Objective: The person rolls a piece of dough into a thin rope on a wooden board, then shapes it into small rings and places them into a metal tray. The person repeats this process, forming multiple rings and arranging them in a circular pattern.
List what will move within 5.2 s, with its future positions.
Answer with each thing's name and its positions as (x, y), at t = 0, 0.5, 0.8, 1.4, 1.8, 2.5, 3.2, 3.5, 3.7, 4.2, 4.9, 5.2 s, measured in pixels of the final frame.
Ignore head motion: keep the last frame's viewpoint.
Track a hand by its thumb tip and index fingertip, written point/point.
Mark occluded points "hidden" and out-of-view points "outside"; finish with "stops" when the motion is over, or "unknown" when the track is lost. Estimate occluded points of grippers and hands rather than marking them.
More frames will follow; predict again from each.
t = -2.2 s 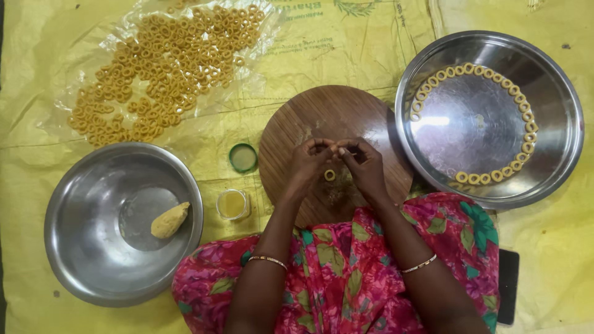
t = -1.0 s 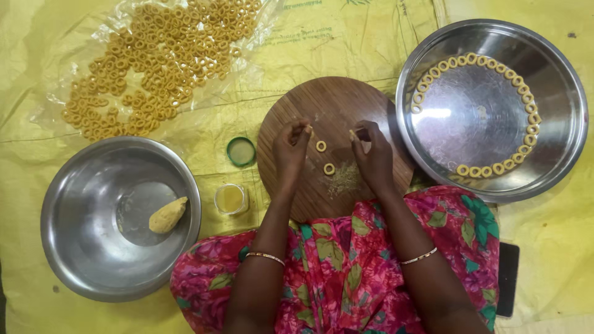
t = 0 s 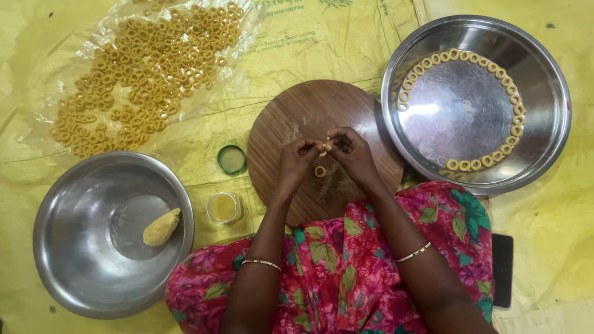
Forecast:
small dough ring: (327, 147) (322, 153) (322, 152) (325, 150) (323, 148) (317, 144) (323, 144) (380, 128) (413, 118) (407, 115) stops
left hand: (323, 147)/(322, 145) (317, 145)/(318, 139) (317, 145)/(318, 140) (321, 149)/(321, 144) (319, 147)/(316, 135) (312, 144)/(308, 134) (316, 145)/(313, 136) (317, 145)/(313, 135) (318, 145)/(316, 137) (317, 145)/(317, 138) (313, 162)/(315, 158) (320, 169)/(324, 163)
right hand: (328, 147)/(330, 135) (330, 148)/(327, 136) (330, 147)/(328, 135) (329, 149)/(331, 138) (336, 141)/(333, 133) (328, 147)/(321, 143) (327, 144)/(324, 143) (395, 113)/(403, 106) (416, 115)/(420, 113) (411, 117)/(414, 115) (412, 116)/(413, 109) (342, 153)/(339, 143)

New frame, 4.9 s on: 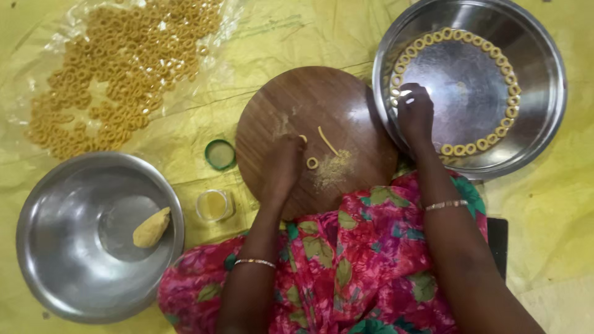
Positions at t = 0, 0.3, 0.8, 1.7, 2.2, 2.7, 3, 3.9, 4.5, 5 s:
small dough ring: (312, 163) (312, 163) (323, 139) (397, 116) stops
thin dough strand: (327, 141) (327, 141) (327, 141) (327, 141) (317, 134) (310, 144) (307, 145) (305, 143) (307, 132) (311, 135)
left hand: (299, 152)/(301, 148) (306, 159)/(310, 152) (308, 141)/(303, 132) (301, 136)/(299, 129) (301, 138)/(305, 140) (298, 133)/(299, 129) (301, 129)/(300, 126) (295, 131)/(297, 129) (305, 131)/(303, 124) (308, 133)/(308, 130)
right hand: (399, 100)/(400, 93) (328, 141)/(325, 131) (331, 136)/(328, 131) (409, 113)/(407, 112) (315, 130)/(322, 123) (324, 139)/(322, 133) (317, 137)/(315, 133) stops

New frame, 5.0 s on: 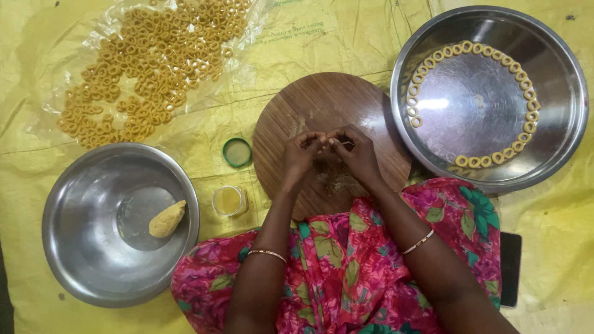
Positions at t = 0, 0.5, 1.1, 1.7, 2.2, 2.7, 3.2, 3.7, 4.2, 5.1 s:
thin dough strand: (327, 140) (328, 141) (316, 146) stops
small dough ring: hidden hidden (309, 132) (312, 136) (317, 141) (322, 143) (324, 142) (323, 140) (435, 120) (413, 133)
left hand: (323, 138)/(324, 135) (328, 139)/(327, 136) (304, 129)/(304, 126) (307, 131)/(309, 129) (313, 133)/(313, 133) (314, 136)/(311, 128) (318, 140)/(309, 127) (316, 138)/(314, 128) stops
right hand: (331, 141)/(331, 137) (332, 141)/(327, 139) (333, 141)/(333, 140) (346, 137)/(345, 130) (328, 139)/(328, 134) (333, 137)/(331, 130) (333, 137)/(331, 130) (328, 140)/(327, 138) (431, 118)/(431, 117) (423, 129)/(422, 130)

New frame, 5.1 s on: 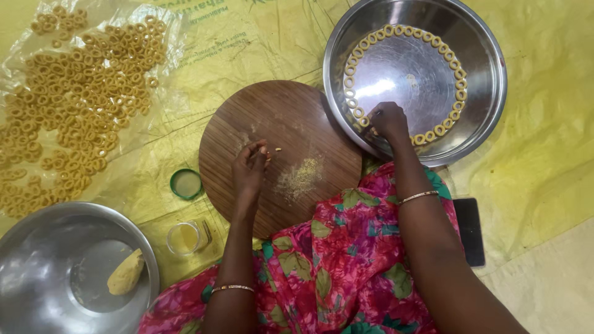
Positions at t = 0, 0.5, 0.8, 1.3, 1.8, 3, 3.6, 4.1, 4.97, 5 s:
thin dough strand: (269, 155) (269, 155) (269, 155) (267, 158) hidden (358, 105) hidden hidden hidden hidden
small dough ring: hidden hidden hidden hidden hidden hidden (251, 173) (277, 149) (361, 110) (361, 110)
left hand: (264, 148)/(264, 141) (263, 146)/(264, 140) (257, 143)/(259, 138) (235, 145)/(238, 140) (241, 146)/(242, 140) (246, 148)/(248, 142) (245, 173)/(242, 168) (275, 151)/(268, 140) (268, 150)/(263, 141) (268, 150)/(263, 141)
right hand: (372, 115)/(371, 116) (367, 141)/(384, 135) (366, 147)/(372, 136) (268, 159)/(265, 153) (334, 94)/(337, 81) (367, 99)/(364, 97) (361, 96)/(359, 90) (281, 150)/(280, 145) (368, 105)/(367, 104) (368, 105)/(367, 103)

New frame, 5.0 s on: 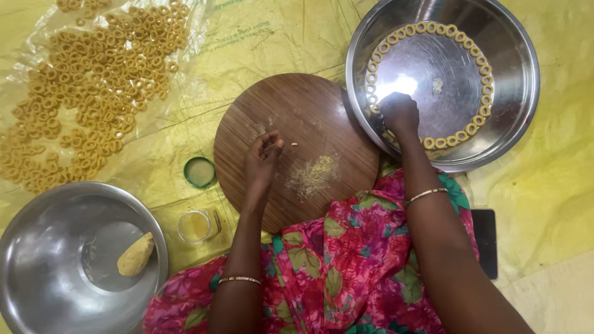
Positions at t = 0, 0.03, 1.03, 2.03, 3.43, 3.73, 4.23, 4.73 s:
large yellow dough lump: (135, 255) (135, 255) (135, 255) (135, 255) (113, 259) (90, 270) (90, 262) (80, 265)
left hand: (281, 142)/(277, 133) (281, 142)/(277, 133) (278, 139)/(275, 131) (278, 140)/(275, 132) (142, 247)/(124, 239) (129, 259)/(91, 241) (141, 249)/(72, 236) (128, 240)/(86, 229)
right hand: (384, 104)/(383, 103) (384, 103)/(383, 102) (387, 106)/(383, 103) (385, 102)/(384, 100) (132, 255)/(107, 250) (109, 273)/(87, 248) (99, 266)/(93, 240) (111, 235)/(105, 222)

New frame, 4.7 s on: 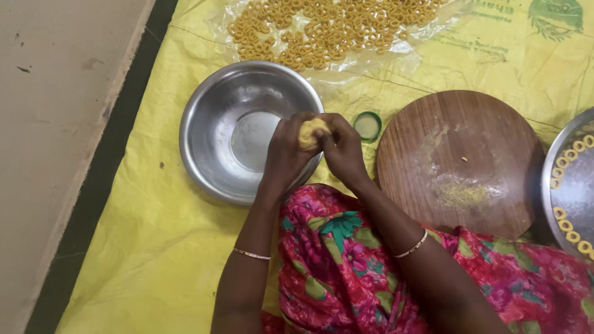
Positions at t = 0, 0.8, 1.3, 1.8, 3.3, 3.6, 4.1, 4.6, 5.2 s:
large yellow dough lump: (313, 134) (303, 129) (286, 147) (291, 133) stops
small yellow dough piece: hidden (360, 134) (483, 157) (475, 153) (444, 170) (448, 172) stops
left hand: (325, 142)/(312, 115) (308, 124)/(305, 119) (295, 151)/(282, 127) (435, 149)/(446, 117) (410, 184)/(400, 175) (408, 180)/(399, 171) stops
right hand: (317, 130)/(317, 119) (376, 137)/(372, 133) (487, 158)/(496, 143) (462, 181)/(481, 151) (418, 171)/(441, 142) (495, 164)/(500, 153) (499, 168)/(508, 160) (501, 162)/(503, 153) (439, 191)/(456, 165)

